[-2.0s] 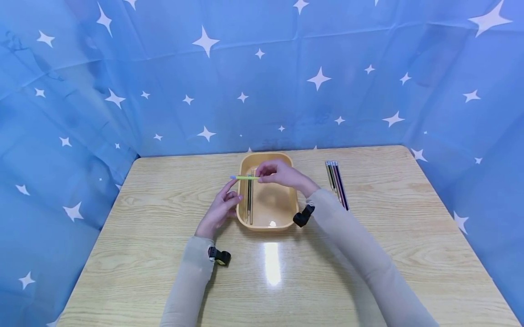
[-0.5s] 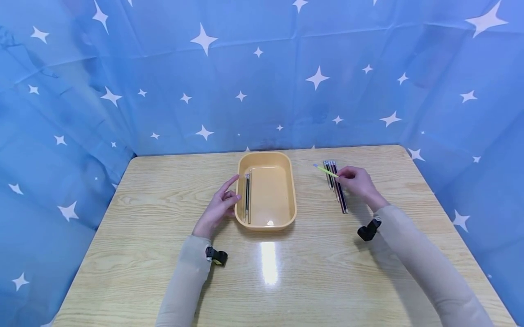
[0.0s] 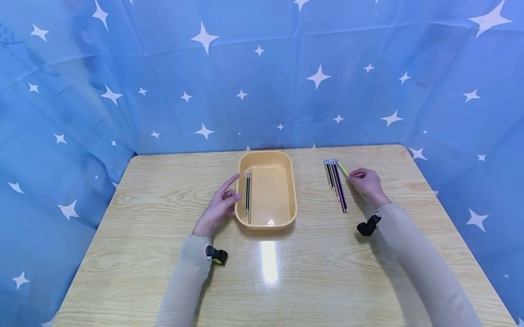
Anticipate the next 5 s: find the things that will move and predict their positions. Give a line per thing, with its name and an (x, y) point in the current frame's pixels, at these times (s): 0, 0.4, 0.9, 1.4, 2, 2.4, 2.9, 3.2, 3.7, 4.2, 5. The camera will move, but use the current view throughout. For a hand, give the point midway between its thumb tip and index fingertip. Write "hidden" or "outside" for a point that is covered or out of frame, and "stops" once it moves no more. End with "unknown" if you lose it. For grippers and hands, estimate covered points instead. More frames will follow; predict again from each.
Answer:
neon green pencil: (350, 180) (349, 183) (344, 186) stops
right hand: (356, 177) (354, 179) (351, 181) (351, 178) (326, 172) (309, 171) (292, 166) (280, 166) (263, 171) (257, 179) (257, 182)

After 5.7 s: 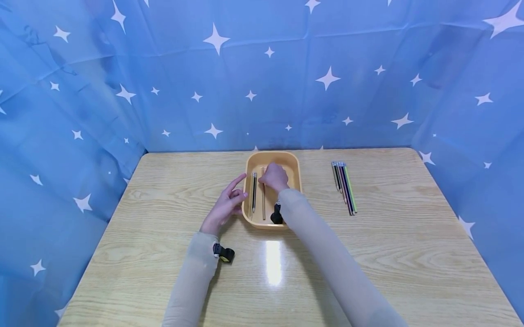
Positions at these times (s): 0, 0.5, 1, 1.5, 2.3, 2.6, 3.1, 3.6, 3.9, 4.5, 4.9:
tan wooden pencil: (264, 194) (269, 194) (272, 189) (277, 186) (295, 178) (304, 177) (323, 177) (348, 185) (356, 187) stops
right hand: (269, 181) (270, 179) (272, 178) (276, 171) (294, 161) (306, 159) (326, 160) (351, 167) (360, 170) (358, 174) (357, 174)

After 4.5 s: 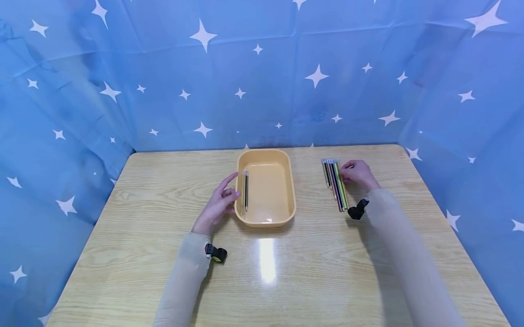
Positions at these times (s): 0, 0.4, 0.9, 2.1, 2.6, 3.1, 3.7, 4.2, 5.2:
right hand: (348, 171) (347, 171) (350, 166) (309, 162) (291, 161) (273, 163) (261, 171) (260, 174) (253, 179)

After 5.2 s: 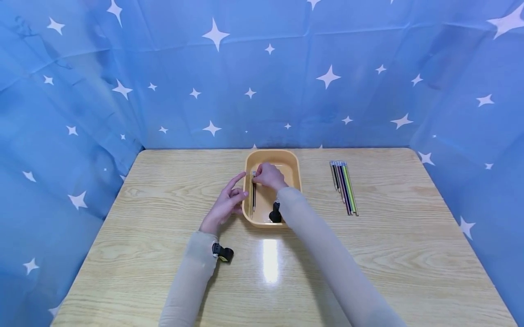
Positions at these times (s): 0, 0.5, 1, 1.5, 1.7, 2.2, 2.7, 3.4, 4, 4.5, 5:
black pencil: (255, 192) (261, 191) (265, 191) (267, 189) (268, 184) (276, 176) (294, 172) (317, 178) (321, 184) stops
right hand: (261, 180) (264, 181) (266, 180) (267, 175) (268, 171) (277, 162) (295, 157) (321, 163) (326, 170) (323, 170) (314, 163)

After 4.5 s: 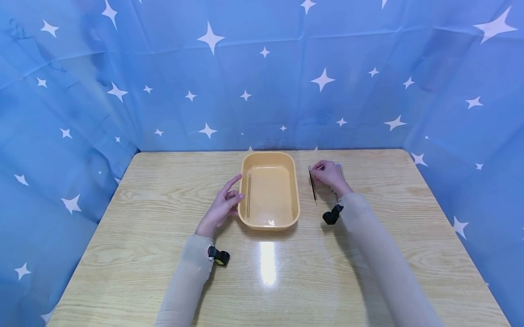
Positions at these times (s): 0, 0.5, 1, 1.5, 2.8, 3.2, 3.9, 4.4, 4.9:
tan wooden pencil: (249, 195) (249, 195) (249, 195) (249, 195) (249, 195) (249, 195) (257, 196) (256, 187) (260, 184)
right hand: (319, 171) (310, 164) (295, 161) (274, 162) (255, 181) (257, 182) (259, 180) (260, 171) (263, 168)

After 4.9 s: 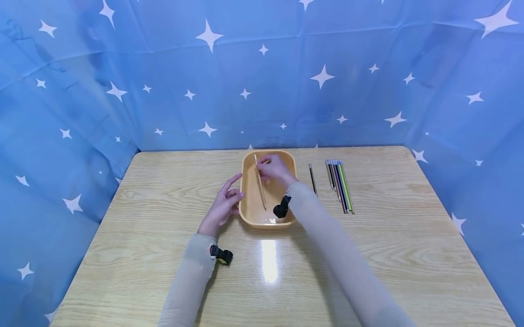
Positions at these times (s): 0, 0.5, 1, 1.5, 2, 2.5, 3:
tan wooden pencil: (260, 183) (272, 178) (290, 175) (299, 172) (308, 166) (320, 170) (323, 179)
right hand: (263, 166) (275, 160) (292, 157) (306, 156) (319, 148) (330, 153) (329, 164)

